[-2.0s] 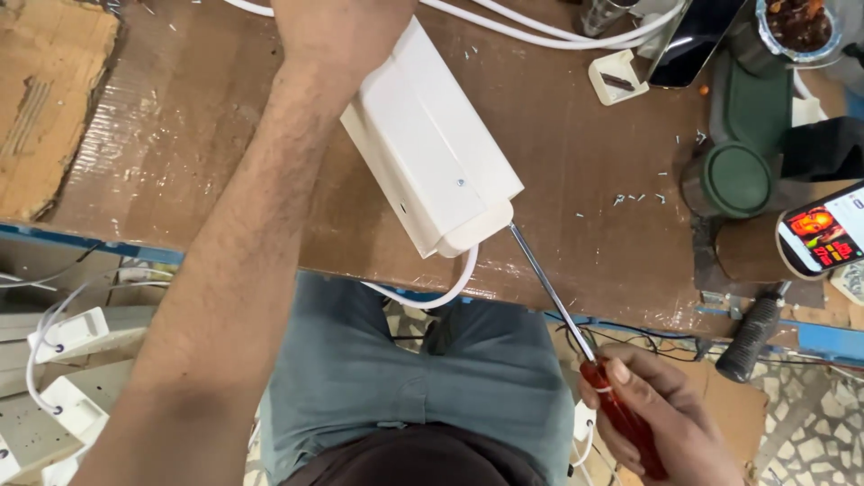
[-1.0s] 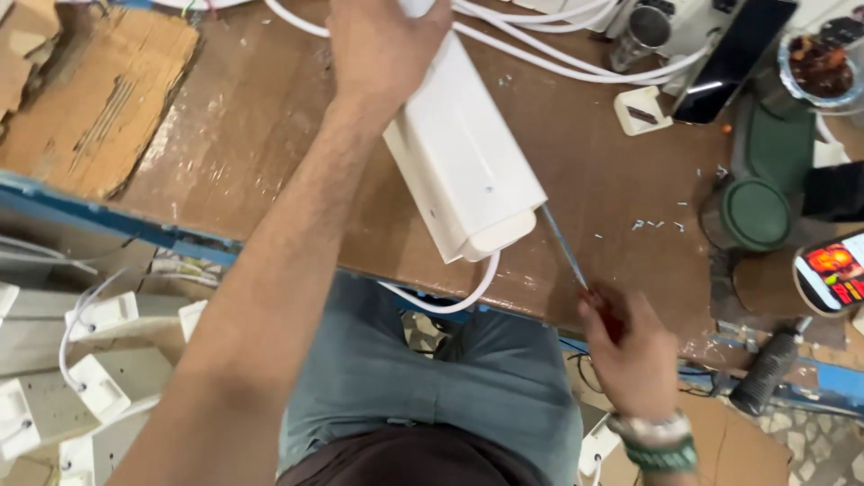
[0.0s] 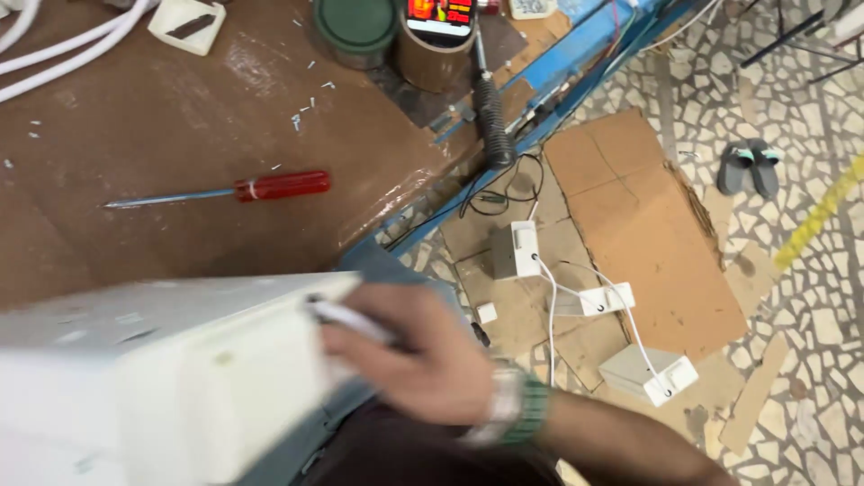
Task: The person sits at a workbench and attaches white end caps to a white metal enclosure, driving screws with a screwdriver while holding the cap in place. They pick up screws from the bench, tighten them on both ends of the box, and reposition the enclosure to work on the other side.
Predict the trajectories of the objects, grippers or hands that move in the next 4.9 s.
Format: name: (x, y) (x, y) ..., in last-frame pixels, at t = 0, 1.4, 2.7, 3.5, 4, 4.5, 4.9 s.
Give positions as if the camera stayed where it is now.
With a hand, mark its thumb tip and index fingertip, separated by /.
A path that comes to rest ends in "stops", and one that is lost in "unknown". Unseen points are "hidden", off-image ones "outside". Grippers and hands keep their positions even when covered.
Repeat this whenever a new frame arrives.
white metal enclosure with end cap and cable: (162, 385) (530, 304) hidden hidden hidden hidden hidden
left hand: (33, 355)/(11, 316) (354, 343)/(351, 330) outside outside unknown
right hand: (327, 339)/(329, 336) (635, 329)/(625, 338) (212, 289)/(203, 275) (279, 231)/(281, 219) (201, 267)/(197, 253) (234, 238)/(238, 229) (219, 217)/(218, 191)

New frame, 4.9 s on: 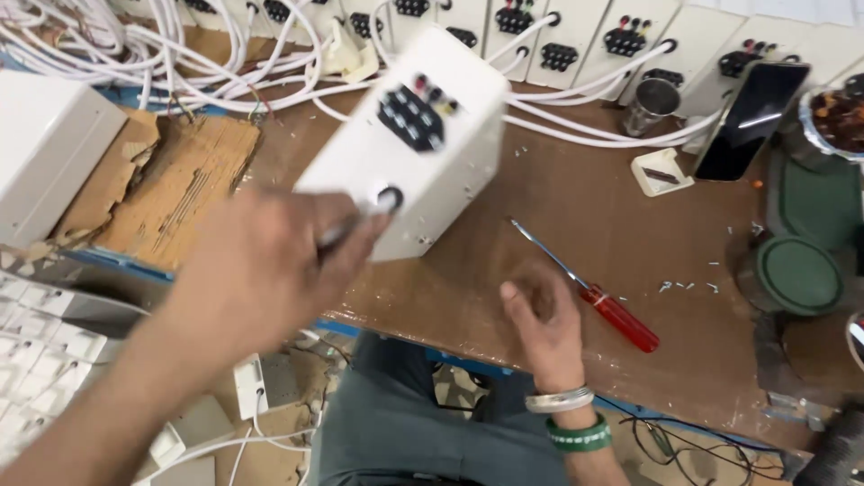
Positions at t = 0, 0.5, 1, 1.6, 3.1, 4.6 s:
white metal enclosure with black terminals: (405, 155) (418, 270) (442, 286) (440, 357) (505, 236) (427, 251)
left hand: (377, 229)/(342, 252) (406, 437)/(324, 255) (459, 436)/(429, 269) outside/(385, 335) (508, 372)/(496, 298) (416, 63)/(414, 54)
right hand: (510, 290)/(520, 270) (570, 273)/(510, 207) (577, 289)/(497, 239) (544, 364)/(524, 291) (539, 267)/(517, 235) (473, 228)/(474, 212)

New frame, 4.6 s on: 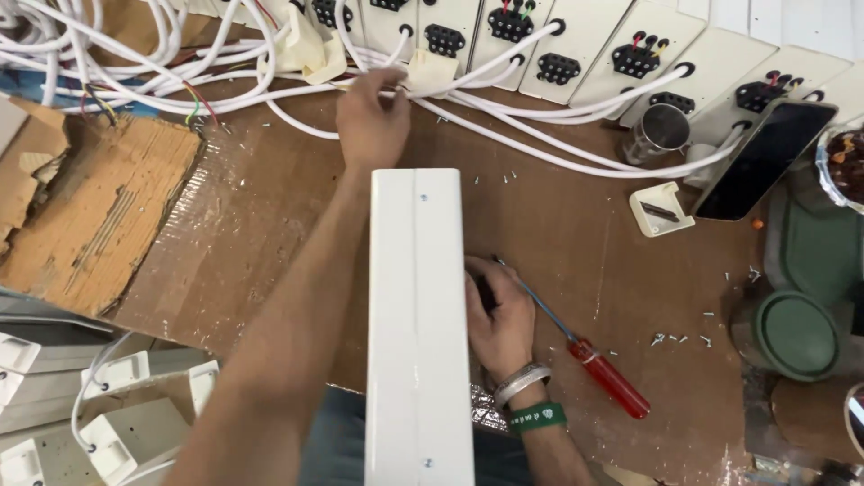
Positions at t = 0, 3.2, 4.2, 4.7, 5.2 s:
white plastic end cap: (431, 72) outside outside outside outside
left hand: (400, 83)/(397, 72) (511, 480)/(497, 461) outside/(563, 454) (552, 483)/(564, 451) outside/(576, 480)
right hand: (465, 278)/(466, 259) (700, 407)/(701, 391) outside outside/(629, 473) (680, 405)/(688, 392)

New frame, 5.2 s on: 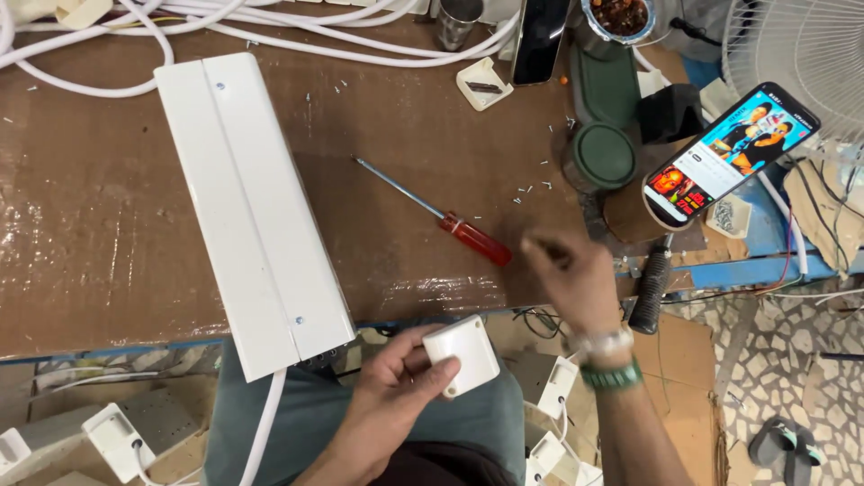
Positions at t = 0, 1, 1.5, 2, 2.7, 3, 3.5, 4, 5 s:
red-handled screwdriver: (437, 215) (437, 215) (437, 215) (437, 215) (437, 215) (423, 205) (455, 234) (353, 229) (356, 215)
white metal enclosure with black terminals: (254, 216) (254, 216) (254, 216) (254, 216) (254, 216) (254, 216) (254, 216) (227, 204) (226, 164)
white plastic end cap: (460, 355) (442, 333) (432, 310) (426, 303) (426, 294) (426, 335) (393, 379) (377, 385) outside
left hand: (451, 364)/(457, 334) (429, 337)/(434, 327) (422, 316)/(424, 314) (420, 312)/(418, 311) (418, 305)/(413, 294) (416, 346)/(427, 327) (376, 367)/(392, 370) (358, 375)/(374, 367) (297, 468)/(352, 466)
right hand: (526, 246)/(532, 235) (522, 208)/(526, 198) (458, 331)/(460, 321) (441, 333)/(441, 323) (486, 303)/(489, 290) (464, 243)/(475, 207) (473, 275)/(466, 283) (309, 340)/(374, 246) (315, 279)/(347, 181)

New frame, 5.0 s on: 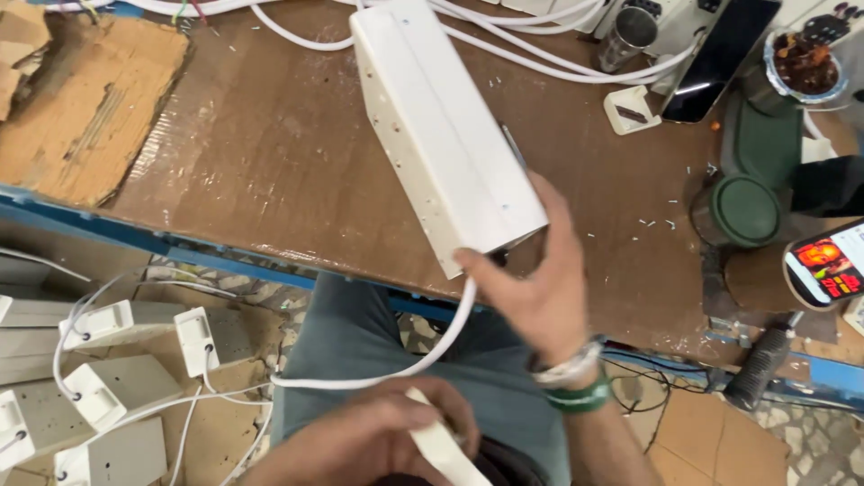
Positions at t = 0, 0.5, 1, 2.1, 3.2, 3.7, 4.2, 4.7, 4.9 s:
red-handled screwdriver: (514, 151) (514, 151) (514, 151) (514, 151) (544, 213) (546, 413) (559, 407) (590, 383) (592, 373)
white metal enclosure with black terminals: (443, 135) (369, 187) (356, 197) (398, 175) (428, 138) stops
white plastic end cap: (443, 443) (287, 363) (328, 343) (291, 344) (440, 314) (447, 307) (458, 303) (496, 264) (497, 254)
left hand: (425, 412)/(462, 430) (238, 325)/(301, 330) (282, 307)/(336, 319) (239, 320)/(297, 316) (414, 300)/(442, 301) (435, 298)/(437, 300) (455, 309)/(430, 285) (497, 270)/(485, 248) (497, 260)/(485, 246)
right hand: (470, 255)/(525, 177) (353, 302)/(358, 248) (437, 283)/(414, 275) (446, 264)/(496, 226) (549, 246)/(564, 223) (567, 452)/(579, 425) (568, 446)/(587, 415) (600, 430)/(620, 401) (602, 420)/(623, 388)

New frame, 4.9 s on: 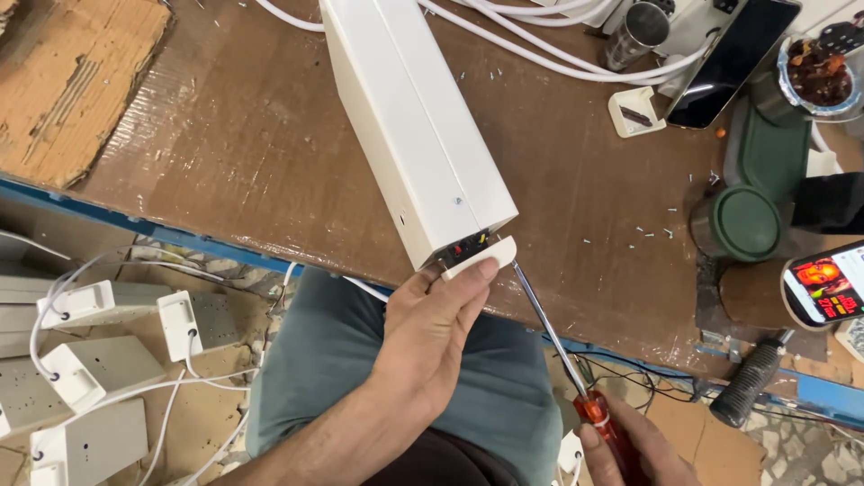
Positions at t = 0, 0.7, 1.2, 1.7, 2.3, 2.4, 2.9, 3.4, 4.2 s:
red-handled screwdriver: (578, 383) (574, 373) (581, 370) (568, 376) (565, 370) (562, 368) (614, 340) (564, 374) (573, 380)
white plastic end cap: (482, 258) (474, 248) (470, 250) (465, 249) (470, 253) (465, 253) (503, 229) stops
left hand: (481, 267)/(471, 249) (474, 257)/(475, 247) (463, 263)/(468, 254) (444, 259)/(461, 256) (426, 268)/(447, 285) (418, 266)/(434, 284) (463, 259)/(480, 275) (459, 256)/(488, 258) (472, 287)/(480, 267)
right hand: (586, 428)/(609, 395) (576, 416)/(605, 397) (601, 411)/(611, 399) (611, 402)/(582, 411) (595, 409)/(583, 408) (593, 407)/(581, 410) (628, 376)/(643, 355) (583, 413)/(598, 391) (590, 420)/(601, 397)

